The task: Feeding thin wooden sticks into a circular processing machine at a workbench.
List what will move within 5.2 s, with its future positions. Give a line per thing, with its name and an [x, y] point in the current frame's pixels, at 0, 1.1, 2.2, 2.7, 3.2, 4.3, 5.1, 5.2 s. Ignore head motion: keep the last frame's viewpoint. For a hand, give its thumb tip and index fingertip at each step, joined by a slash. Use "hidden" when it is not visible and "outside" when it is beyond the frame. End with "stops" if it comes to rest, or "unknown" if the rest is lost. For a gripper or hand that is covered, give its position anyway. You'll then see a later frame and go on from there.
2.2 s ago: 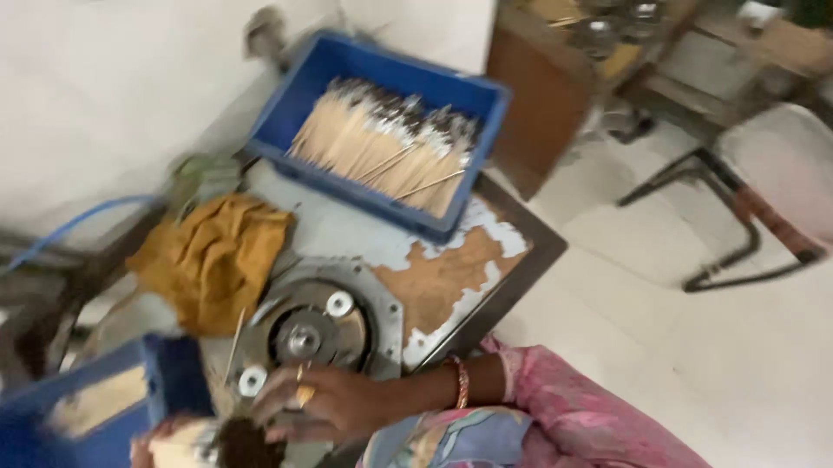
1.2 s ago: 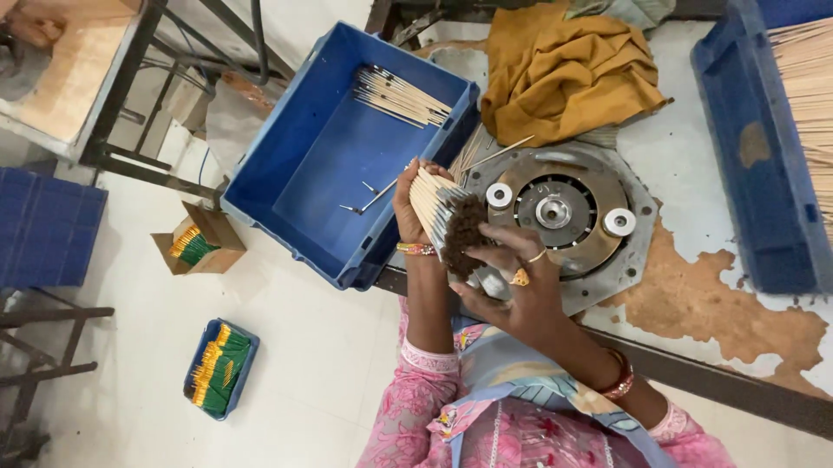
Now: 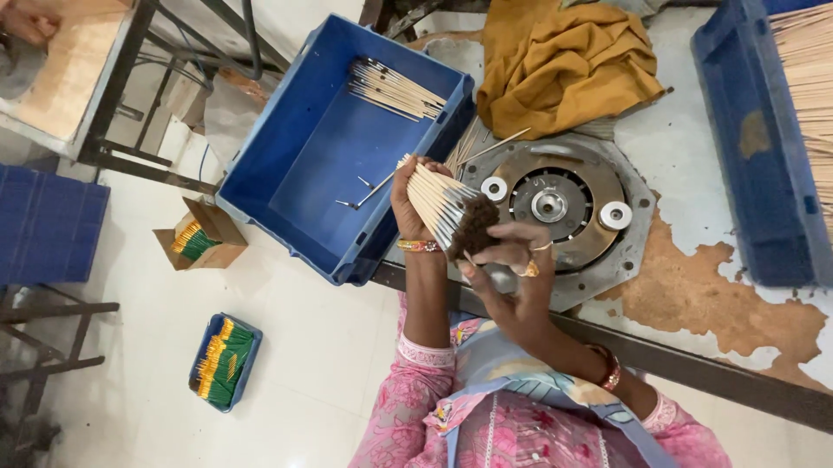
large bundle of wooden-handled brushes: [449, 211] [475, 282] [489, 265] [485, 246] [494, 254] [498, 248] [492, 257] [493, 257]
small handful of wooden-handled brushes: hidden hidden [589, 186] [606, 197] [594, 168] [541, 231] [656, 196] [591, 178]
left hand: [409, 158]/[414, 162] [483, 260]/[482, 246] [501, 251]/[496, 234] [503, 228]/[496, 210] [507, 247]/[500, 225] [523, 257]/[522, 215] [500, 230]/[496, 220] [500, 235]/[493, 224]
right hand: [467, 266]/[481, 257] [490, 208]/[495, 193] [577, 189]/[573, 188] [604, 209]/[591, 201] [579, 190]/[570, 186] [558, 238]/[549, 220] [639, 203]/[637, 199] [608, 205]/[614, 202]

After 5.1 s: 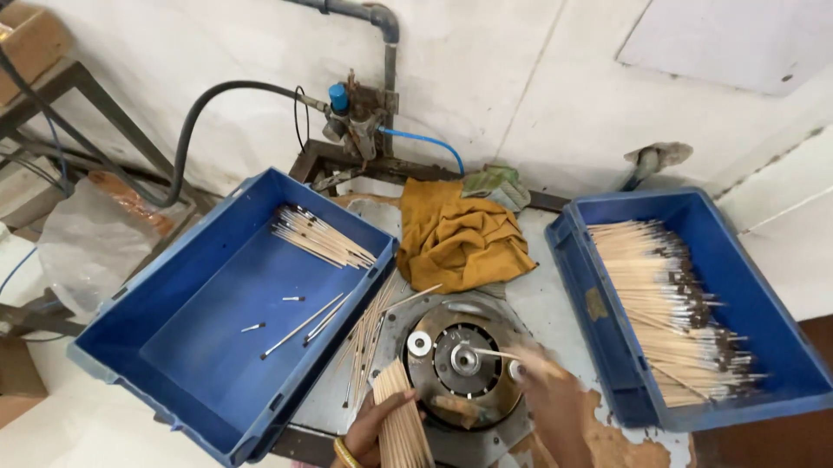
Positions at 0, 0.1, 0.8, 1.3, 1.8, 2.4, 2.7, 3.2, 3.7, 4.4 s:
large bundle of wooden-handled brushes: [401, 423] [401, 421] [399, 404] [387, 423] [391, 414] [406, 413] [394, 421] [396, 412] [378, 419] [391, 412]
small handful of wooden-handled brushes: [531, 360] [481, 340] [484, 372] [462, 350] [463, 340] [440, 403] [461, 337] [434, 403] [459, 343] [461, 334]
left hand: [410, 393]/[403, 380] [409, 398]/[400, 384] [422, 407]/[414, 373] [403, 414]/[393, 388] [405, 390]/[399, 378] [427, 424]/[422, 386] [394, 398]/[393, 380] [420, 425]/[415, 384] [396, 412]/[380, 391] [404, 395]/[396, 375]
right hand: [520, 366]/[517, 362] [496, 364]/[499, 361] [489, 383]/[478, 374] [472, 356]/[469, 349] [488, 362]/[483, 349] [456, 413]/[447, 397] [482, 356]/[483, 355] [443, 410]/[442, 391] [479, 367]/[481, 354] [487, 357]/[492, 363]

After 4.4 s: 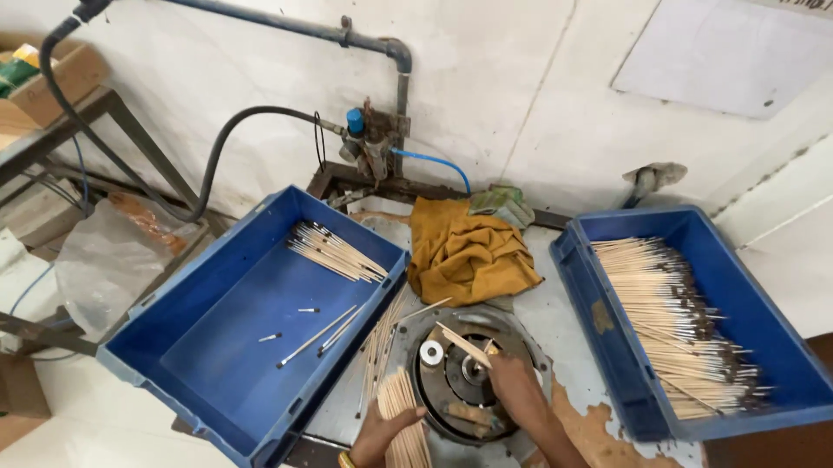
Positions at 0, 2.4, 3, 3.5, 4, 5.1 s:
large bundle of wooden-handled brushes: [404, 426] hidden hidden outside [370, 458] [373, 443]
small handful of wooden-handled brushes: [471, 350] hidden [595, 306] [617, 337] hidden hidden

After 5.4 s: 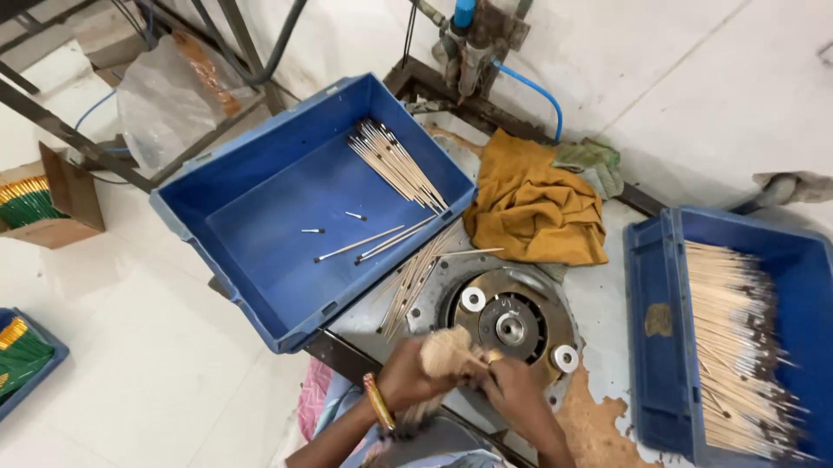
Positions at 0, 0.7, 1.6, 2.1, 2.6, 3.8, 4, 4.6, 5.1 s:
large bundle of wooden-handled brushes: [435, 371] [409, 389] [412, 370] [415, 390] [430, 379] [412, 390] [414, 392] [421, 386] [443, 383]
small handful of wooden-handled brushes: [479, 363] [537, 318] [558, 344] [521, 337] [549, 375] [513, 333] [550, 347] [518, 334] [533, 380]
left hand: [461, 380]/[461, 346] [427, 361]/[421, 341] [434, 350]/[425, 344] [425, 374]/[423, 357] [454, 380]/[454, 359] [429, 380]/[424, 360] [435, 392]/[430, 353] [437, 364]/[433, 352] [464, 395]/[466, 360]
right hand: [496, 372]/[499, 372] [529, 328]/[531, 342] [560, 358]/[551, 352] [523, 352]/[526, 348] [545, 380]/[542, 375] [523, 353]/[525, 341] [523, 357]/[516, 347] [524, 361]/[531, 359] [524, 391]/[516, 378]

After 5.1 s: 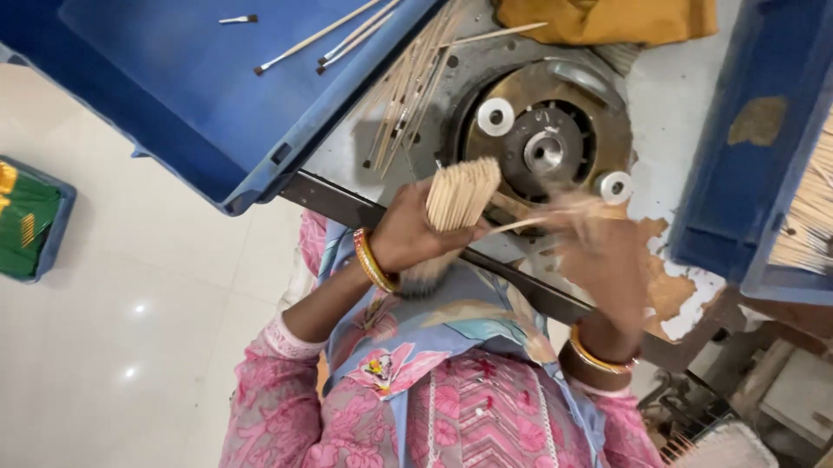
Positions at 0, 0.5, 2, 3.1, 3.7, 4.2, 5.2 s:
large bundle of wooden-handled brushes: [449, 221] [415, 234] [422, 224] [420, 233] [431, 228] [431, 226] [431, 216]
small handful of wooden-handled brushes: [573, 214] [559, 148] [578, 153] [555, 149] [547, 136] [497, 179] [469, 197]
left hand: [477, 235]/[481, 189] [436, 226]/[435, 200] [457, 210]/[450, 198] [440, 222]/[440, 207] [461, 209]/[457, 182] [461, 223]/[459, 180] [465, 219]/[473, 189]
right hand: [558, 228]/[549, 213] [559, 174]/[557, 163] [567, 164]/[587, 180] [561, 166]/[570, 162] [568, 172]/[569, 178] [515, 194]/[526, 170] [491, 217]/[491, 199]

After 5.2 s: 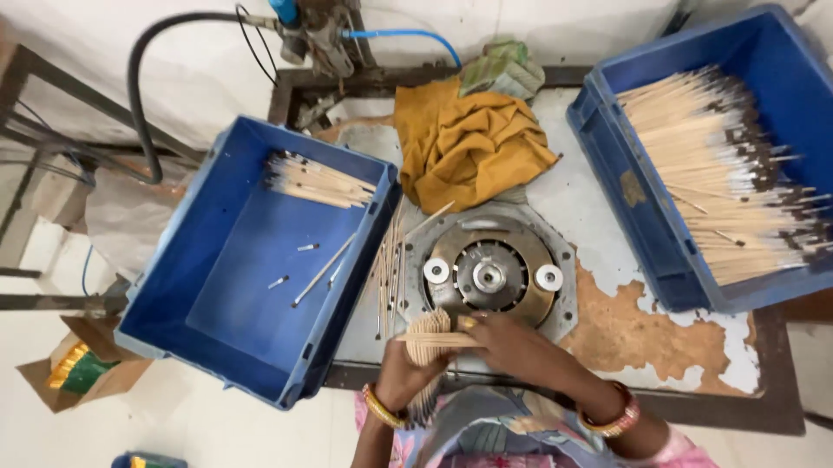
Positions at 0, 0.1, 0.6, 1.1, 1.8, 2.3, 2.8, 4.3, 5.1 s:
large bundle of wooden-handled brushes: [426, 364] [423, 362] [417, 383] [424, 366] [424, 366] [415, 375] [420, 376] [415, 336] [422, 342]
small handful of wooden-handled brushes: [449, 339] [494, 302] [478, 275] [517, 274] [451, 340] [478, 275] [469, 325] [477, 269] [480, 267]
left hand: [451, 357]/[447, 333] [441, 349]/[435, 332] [432, 362]/[429, 353] [443, 349]/[436, 337] [450, 358]/[444, 339] [424, 345]/[421, 336] [446, 361]/[437, 337] [428, 338]/[426, 325] [433, 339]/[428, 326]
right hand: [470, 348]/[467, 335] [491, 325]/[479, 312] [503, 294]/[500, 286] [511, 298]/[524, 296] [468, 345]/[453, 315] [502, 288]/[499, 277] [485, 345]/[471, 331] [500, 281]/[501, 273] [501, 279]/[502, 274]

